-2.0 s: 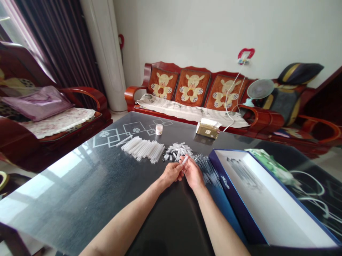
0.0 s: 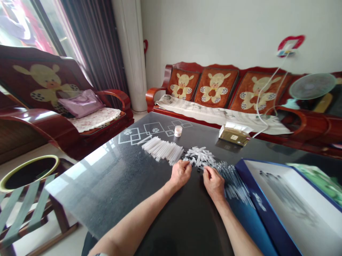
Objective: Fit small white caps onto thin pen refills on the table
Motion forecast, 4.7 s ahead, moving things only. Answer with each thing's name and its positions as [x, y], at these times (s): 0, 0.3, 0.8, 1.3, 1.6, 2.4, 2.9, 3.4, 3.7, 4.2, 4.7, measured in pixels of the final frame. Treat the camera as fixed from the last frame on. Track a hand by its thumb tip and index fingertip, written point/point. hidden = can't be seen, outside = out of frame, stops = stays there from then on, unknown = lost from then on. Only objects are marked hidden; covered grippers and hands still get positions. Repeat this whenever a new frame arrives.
translucent white pen barrel: [186, 164] [160, 140] [156, 140] hidden hidden hidden hidden hidden hidden hidden hidden
translucent white pen: hidden hidden hidden hidden hidden hidden [236, 168] [191, 169] stops
left hand: [189, 164]/[191, 165] [162, 141]/[162, 141] [161, 140]/[161, 140] [194, 170]/[195, 171] [194, 170]/[194, 170] [193, 170]/[194, 171] [198, 170]/[197, 161] [198, 171]/[200, 166] [200, 170]/[200, 167] stops
right hand: [206, 170]/[202, 168] [204, 170]/[200, 169] [204, 171]/[200, 169] [206, 171]/[201, 170] [238, 158]/[233, 154] [268, 183]/[267, 181] [244, 157]/[252, 148] [207, 168]/[204, 166] [205, 168]/[203, 169] stops

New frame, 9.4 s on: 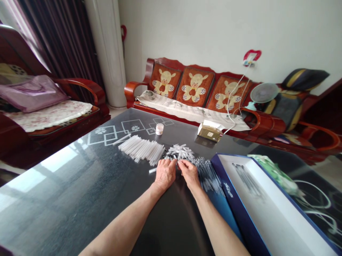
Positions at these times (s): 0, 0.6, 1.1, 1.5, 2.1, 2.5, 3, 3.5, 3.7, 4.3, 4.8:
translucent white pen: [163, 168] [163, 168] [164, 166] [188, 171] [179, 169] [180, 177] [182, 168] [181, 166] [178, 170] [135, 141] [135, 142]
thin pen refill: hidden [183, 166] [211, 173] hidden hidden hidden hidden hidden hidden hidden hidden
left hand: [174, 164]/[177, 161] [177, 166]/[176, 168] [176, 167]/[180, 164] [190, 180]/[198, 178] [178, 173]/[181, 168] [186, 167]/[186, 175] [182, 170]/[182, 168] [184, 166]/[182, 170] [180, 167]/[183, 175] [142, 142]/[142, 145] [144, 142]/[144, 143]
right hand: [178, 161]/[178, 161] [181, 168]/[177, 166] [212, 171]/[209, 171] [194, 162]/[191, 163] [193, 157]/[195, 158] [189, 162]/[187, 157] [188, 161]/[186, 162] [187, 157]/[185, 158] [198, 152]/[196, 155] [178, 181]/[174, 177] [179, 181]/[175, 176]

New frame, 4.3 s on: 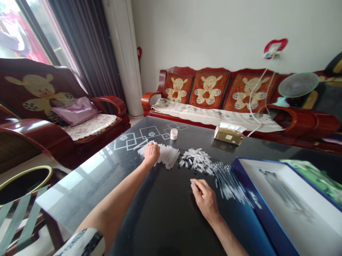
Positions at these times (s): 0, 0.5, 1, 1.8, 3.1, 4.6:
translucent white pen: hidden hidden hidden hidden [281, 159] [180, 170]
left hand: [158, 147]/[158, 150] [160, 147]/[160, 147] [171, 160]/[174, 157] [171, 161]/[174, 158] [172, 162]/[176, 158] [192, 171]/[191, 171]
right hand: [194, 185]/[190, 181] [195, 185]/[191, 180] [214, 173]/[211, 170] [209, 155]/[206, 154] [277, 159]/[286, 149] [196, 169]/[194, 169]

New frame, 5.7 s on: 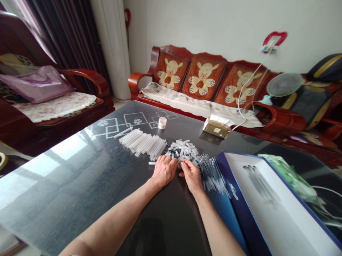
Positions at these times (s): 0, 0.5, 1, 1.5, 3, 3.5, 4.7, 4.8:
translucent white pen: [165, 164] [165, 164] [165, 164] [165, 164] [164, 166] [161, 163] [183, 164] [182, 164]
left hand: [177, 163]/[176, 163] [176, 163]/[176, 164] [177, 163]/[176, 163] [177, 163]/[176, 163] [178, 164]/[178, 162] [178, 160]/[175, 161] [190, 172]/[198, 170] [183, 167]/[189, 165]
right hand: [181, 162]/[180, 161] [181, 163]/[180, 160] [181, 163]/[180, 159] [181, 163]/[180, 159] [181, 161]/[180, 163] [186, 161]/[183, 154] [190, 156]/[186, 158] [191, 155]/[189, 156]

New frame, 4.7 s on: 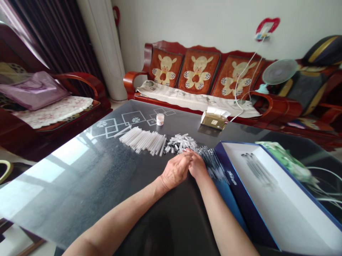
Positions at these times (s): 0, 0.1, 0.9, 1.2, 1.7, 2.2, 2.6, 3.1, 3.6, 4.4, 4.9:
translucent white pen: [182, 156] [181, 155] [175, 152] [175, 151] [175, 151] [171, 151] [171, 150] [172, 151] [170, 148] hidden hidden
left hand: [188, 162]/[196, 160] [182, 158]/[187, 156] [169, 154]/[170, 151] [177, 153]/[176, 151] [179, 152]/[176, 151] [176, 150]/[175, 151] [176, 150]/[175, 147] [176, 151]/[176, 148] [175, 148]/[175, 145] unknown
right hand: [188, 149]/[185, 151] [189, 148]/[188, 149] [189, 148]/[190, 147] [188, 148]/[189, 147] [185, 148]/[187, 147] [194, 145]/[194, 144] [189, 148]/[191, 145] [186, 150]/[185, 147] stops

